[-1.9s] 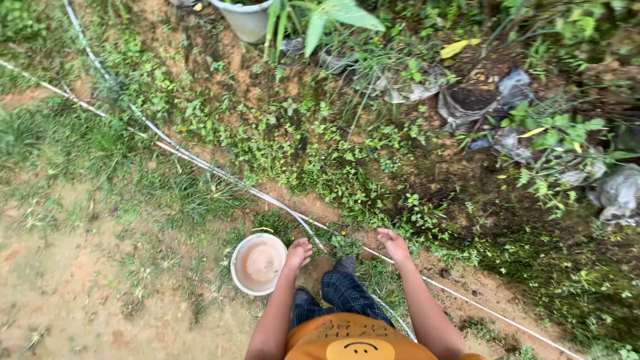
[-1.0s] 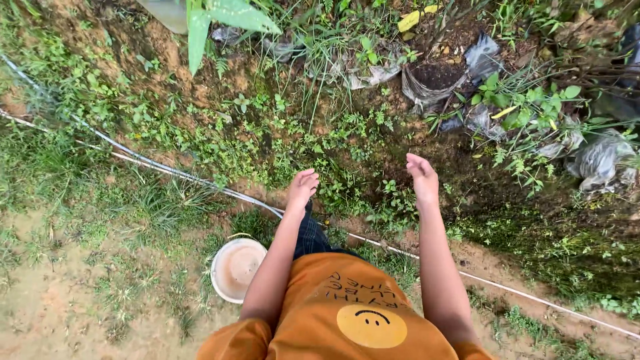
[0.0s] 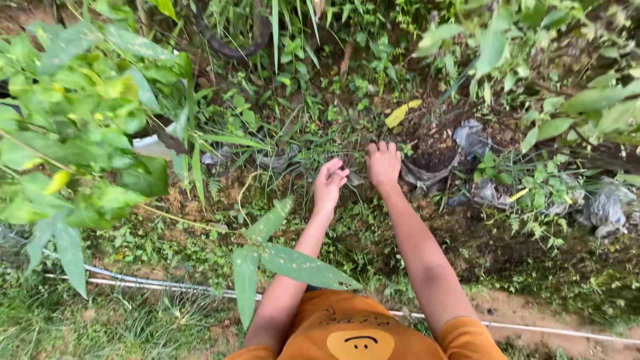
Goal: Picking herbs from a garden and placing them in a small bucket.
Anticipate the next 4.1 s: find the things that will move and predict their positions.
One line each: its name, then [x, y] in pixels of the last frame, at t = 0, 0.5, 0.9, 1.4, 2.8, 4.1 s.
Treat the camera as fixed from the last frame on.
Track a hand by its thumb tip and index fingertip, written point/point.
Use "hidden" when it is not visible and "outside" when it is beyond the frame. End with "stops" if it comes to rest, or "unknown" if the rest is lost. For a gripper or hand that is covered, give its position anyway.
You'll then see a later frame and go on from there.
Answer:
bunch of green herb sprigs: hidden hidden hidden hidden [415, 181] [419, 154]
left hand: [338, 170]/[339, 160] [360, 154]/[357, 144] [362, 158]/[362, 150] [371, 157]/[370, 154] [370, 163]/[371, 157] [385, 161]/[388, 156]
right hand: [367, 157]/[371, 150] [375, 146]/[374, 143] [386, 151]/[386, 150] [389, 156]/[387, 149] [403, 180]/[406, 181] [420, 156]/[424, 152]

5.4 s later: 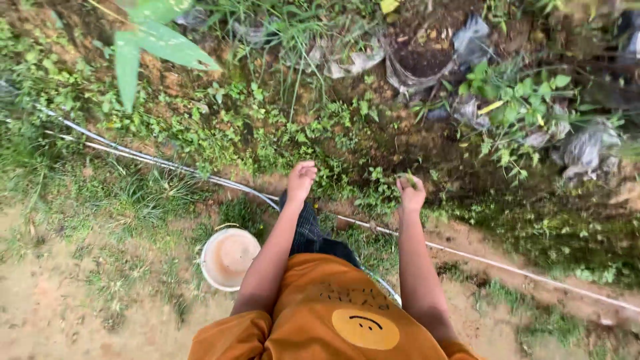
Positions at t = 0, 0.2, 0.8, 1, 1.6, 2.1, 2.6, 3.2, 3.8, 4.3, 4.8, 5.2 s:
bunch of green herb sprigs: [409, 180] [410, 186] [378, 156] [374, 149] [340, 130] [336, 131] [344, 122] [327, 115] [346, 140] [326, 135] [319, 133] [331, 131]
left hand: [313, 167]/[315, 156] [310, 175]/[312, 166] [296, 177]/[297, 168] [296, 175]/[298, 167] [332, 119]/[325, 119] [330, 110]/[326, 116] [327, 113]/[325, 114] [322, 114]/[321, 116] [329, 113]/[318, 115] [312, 125]/[312, 127] [309, 130]/[309, 131] [310, 124]/[310, 124]
right hand: [404, 176]/[408, 172] [403, 181]/[407, 180] [373, 148]/[369, 146] [373, 140]/[368, 139] [341, 113]/[334, 118] [336, 120]/[334, 123] [336, 118]/[337, 119] [327, 101]/[325, 104] [342, 131]/[340, 134] [323, 123]/[321, 128] [320, 119]/[317, 121] [326, 127]/[325, 125]

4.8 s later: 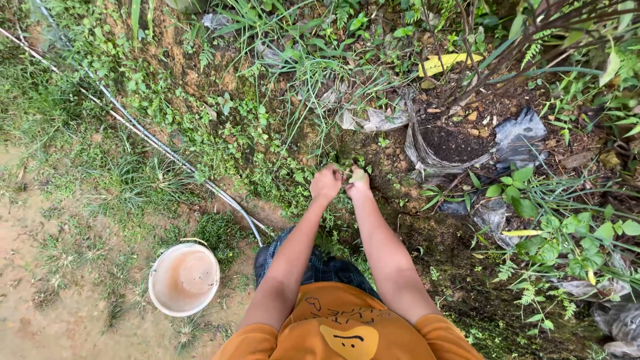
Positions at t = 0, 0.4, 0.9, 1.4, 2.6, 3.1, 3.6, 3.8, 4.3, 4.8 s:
bunch of green herb sprigs: [348, 177] [361, 181] [372, 215] [355, 190] [389, 183] [386, 165] [394, 163] [404, 159] [396, 135] [380, 145]
left hand: [337, 172]/[336, 172] [340, 166]/[341, 165] [361, 169]/[356, 171] [355, 170]/[354, 170] [392, 148]/[381, 146] [376, 154]/[370, 154] [381, 155]/[375, 156] [388, 131]/[379, 135] [372, 135]/[374, 133] [363, 132]/[366, 133]
right hand: [354, 163]/[351, 163] [357, 175]/[357, 171] [366, 211]/[371, 211] [364, 179]/[360, 180] [384, 184]/[396, 185] [386, 169]/[391, 164] [390, 171]/[393, 157] [395, 167]/[404, 152] [391, 140]/[390, 114] [387, 151]/[381, 140]

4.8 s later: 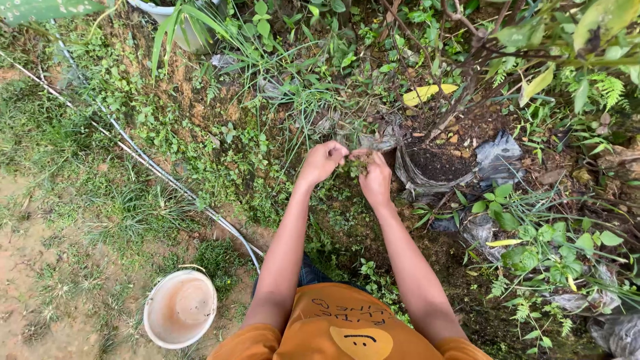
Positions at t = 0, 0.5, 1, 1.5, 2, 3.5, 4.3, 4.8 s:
bunch of green herb sprigs: [358, 163] [366, 163] [358, 109] [347, 94] [369, 98] [345, 45] [330, 46] [322, 75]
left hand: [343, 152]/[346, 153] [367, 124]/[371, 130] [337, 110]/[338, 114] [332, 115]/[332, 113] [331, 112]/[330, 107] [307, 46]/[306, 45] [310, 48]/[309, 44] [339, 6]/[323, 1]
right hand: [365, 168]/[359, 158] [367, 165]/[359, 152] [355, 104]/[354, 95] [341, 83]/[358, 94] [365, 99]/[374, 106] [334, 51]/[351, 41] [321, 49]/[333, 46] [317, 80]/[323, 58]

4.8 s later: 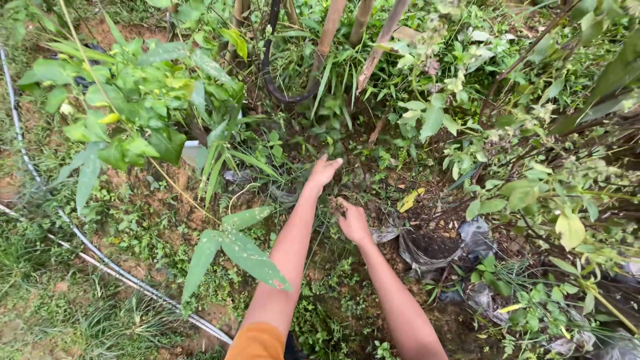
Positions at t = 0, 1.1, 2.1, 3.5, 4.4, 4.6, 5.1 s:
bunch of green herb sprigs: [339, 208] [348, 149] [340, 228] [340, 193] [339, 183] [332, 178] [330, 186]
left hand: [342, 159]/[325, 152] [324, 164]/[323, 161] [331, 206]/[337, 208] [344, 216]/[346, 214] [345, 189]/[349, 198] [340, 174]/[346, 185] [339, 183]/[348, 192]
right hand: [336, 212]/[337, 195] [335, 148]/[345, 144] [345, 236]/[338, 221] [334, 201]/[343, 183] [375, 174]/[375, 165] [382, 159]/[383, 160] [396, 145]/[410, 141]

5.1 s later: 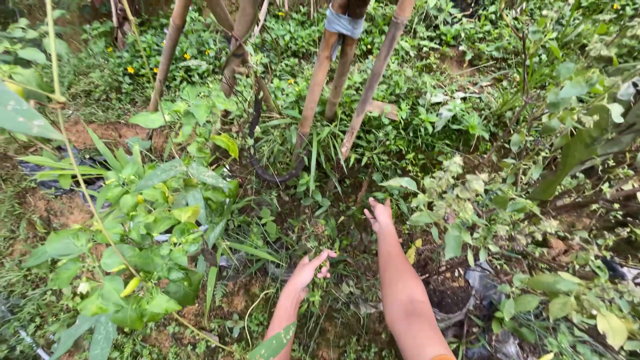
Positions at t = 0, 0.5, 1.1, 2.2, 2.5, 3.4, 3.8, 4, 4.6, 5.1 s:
bunch of green herb sprigs: [317, 255] [326, 245] [344, 263] [304, 256] [301, 250] [317, 263] [316, 260] [314, 262] [305, 266] [322, 271]
left hand: [326, 250]/[336, 258] [333, 241]/[343, 245] [348, 253]/[356, 257] [299, 248]/[301, 251] [297, 247]/[300, 249] [321, 267]/[327, 269] [325, 268]/[318, 267] [323, 269]/[308, 273] [312, 277]/[316, 287] [335, 282]/[328, 275]
right hand: [373, 199]/[385, 193] [387, 199]/[381, 204] [372, 251]/[367, 260] [356, 237]/[349, 228] [340, 239]/[335, 230] [366, 238]/[369, 242] [328, 271]/[326, 266] [330, 267]/[329, 267] [355, 232]/[349, 238] [327, 304]/[324, 296]

